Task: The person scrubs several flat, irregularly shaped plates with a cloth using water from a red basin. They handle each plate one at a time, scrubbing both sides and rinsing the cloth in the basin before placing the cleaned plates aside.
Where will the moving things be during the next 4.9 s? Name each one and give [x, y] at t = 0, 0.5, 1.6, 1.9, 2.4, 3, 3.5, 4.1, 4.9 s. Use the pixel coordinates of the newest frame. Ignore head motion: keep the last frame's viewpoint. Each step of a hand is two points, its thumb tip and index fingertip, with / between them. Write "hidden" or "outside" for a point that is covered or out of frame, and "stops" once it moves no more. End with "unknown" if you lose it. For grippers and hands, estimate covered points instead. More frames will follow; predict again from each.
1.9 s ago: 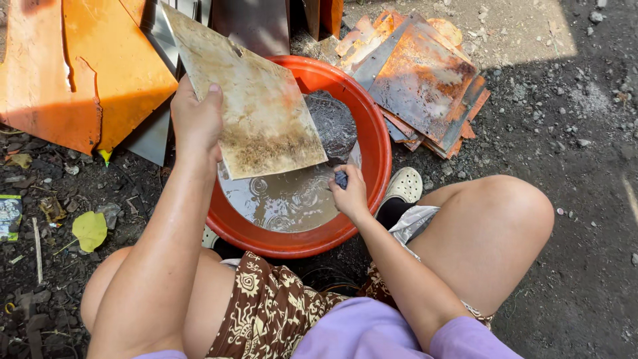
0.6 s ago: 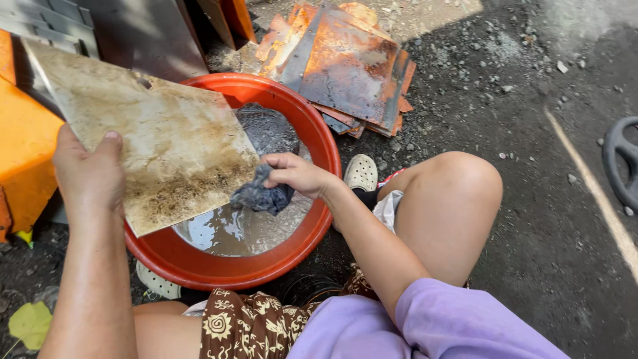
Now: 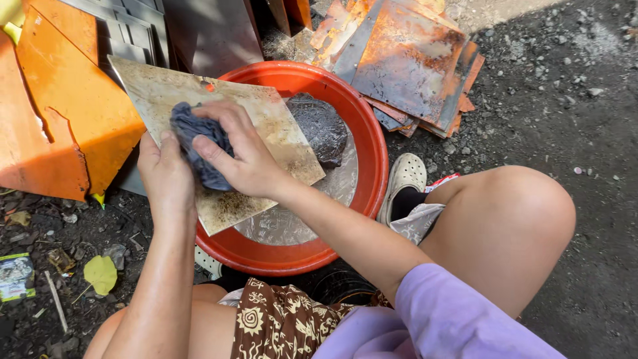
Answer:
dirty cream-colored plate: [224, 135] [220, 133] [218, 144] [219, 145] [239, 126] [228, 128] [220, 154] [215, 163] [226, 162]
dark gray-blue cloth: [201, 143] [298, 134] [243, 177] [308, 156] [266, 80] [261, 130] [285, 134] [298, 150] [271, 193]
left hand: [173, 130]/[176, 116] [174, 131]/[175, 117] [166, 143]/[167, 132] [172, 148]/[161, 134] [220, 150]/[189, 122] [198, 136]/[175, 113] [171, 163]/[137, 142] [171, 178]/[140, 158] [206, 197]/[177, 181]
right hand: [198, 149]/[202, 120] [290, 138]/[292, 129] [253, 196]/[255, 186] [302, 160]/[307, 156] [274, 96]/[275, 82] [259, 137]/[263, 134] [276, 138]/[281, 132] [288, 156]/[292, 154] [278, 200]/[280, 199]

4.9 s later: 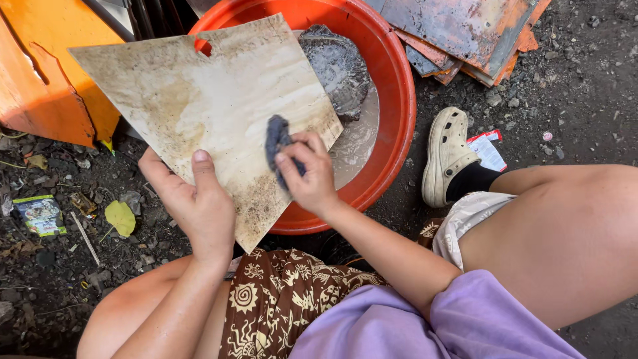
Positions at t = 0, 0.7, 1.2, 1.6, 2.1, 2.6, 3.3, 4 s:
dirty cream-colored plate: [221, 115] [221, 115] [221, 130] [214, 122] [205, 107] [204, 96] [210, 102] [205, 111]
dark gray-blue cloth: [279, 148] [281, 141] [312, 107] [261, 153] [252, 139] [296, 101] [306, 101] [317, 126]
left hand: [200, 157]/[165, 138] [204, 165]/[173, 151] [203, 181]/[163, 165] [191, 163]/[155, 145] [176, 137]/[146, 122] [159, 106]/[131, 85] [167, 112]/[136, 90] [161, 148]/[130, 132]
right hand: [286, 155]/[289, 154] [286, 135]/[292, 143] [308, 98]/[312, 91] [259, 141]/[267, 141] [264, 125]/[269, 130] [291, 83]/[293, 89] [304, 90]/[305, 92] [314, 126]/[316, 122]

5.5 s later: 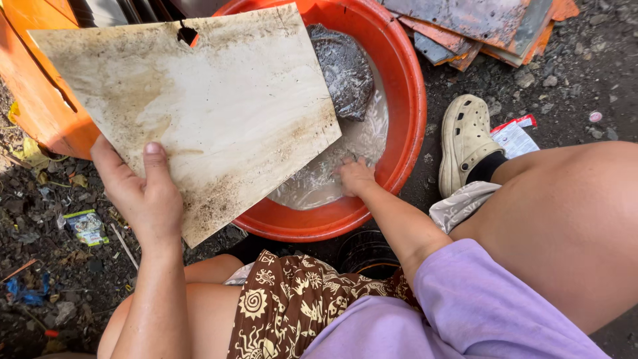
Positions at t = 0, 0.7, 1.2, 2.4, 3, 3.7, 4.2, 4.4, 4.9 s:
dirty cream-colored plate: [201, 108] [202, 110] [210, 131] [196, 112] [187, 92] [181, 99] [174, 97] stops
dark gray-blue cloth: hidden [229, 146] [278, 63] [251, 31] [209, 28] [275, 26] [239, 42] [295, 48] [260, 45]
left hand: [152, 146]/[119, 129] [162, 129]/[130, 110] [161, 159]/[127, 143] [150, 129]/[107, 111] [138, 119]/[89, 93] [129, 113]/[83, 90] [122, 115]/[72, 87] [123, 113]/[72, 86] [110, 112]/[64, 85]
right hand: [345, 182]/[337, 174] [249, 173]/[230, 138] [268, 87]/[270, 67] [254, 48]/[250, 27] [210, 60]/[208, 23] [265, 41]/[263, 19] [239, 69]/[233, 42] [282, 60]/[283, 41] [249, 72]/[246, 41]

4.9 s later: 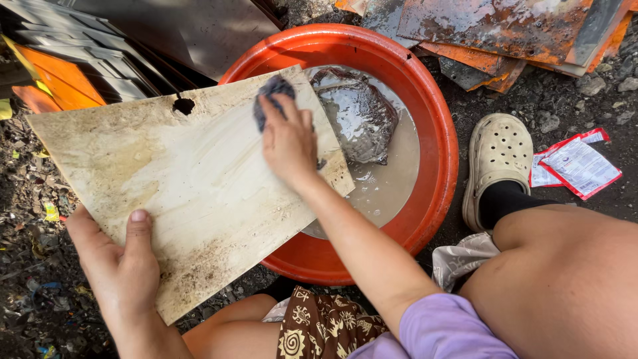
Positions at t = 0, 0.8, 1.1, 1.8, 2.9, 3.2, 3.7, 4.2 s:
dirty cream-colored plate: [194, 177] [204, 183] [204, 178] [210, 180] [213, 183] [216, 183] [224, 181] [237, 157]
dark gray-blue cloth: [273, 100] [280, 80] [243, 90] [290, 74] [286, 78] [226, 109] [332, 109] [357, 125]
left hand: [139, 212]/[99, 195] [157, 210]/[107, 191] [160, 214]/[114, 195] [161, 213]/[118, 197] [163, 215]/[126, 201] [167, 219]/[125, 202] [175, 203]/[143, 191] [193, 157]/[158, 145]
right hand: [265, 130]/[258, 98] [265, 109]/[258, 80] [247, 118]/[233, 90] [273, 95]/[273, 70] [274, 96]/[270, 69] [237, 125]/[215, 105] [335, 134]/[323, 108] [351, 106]/[339, 92]

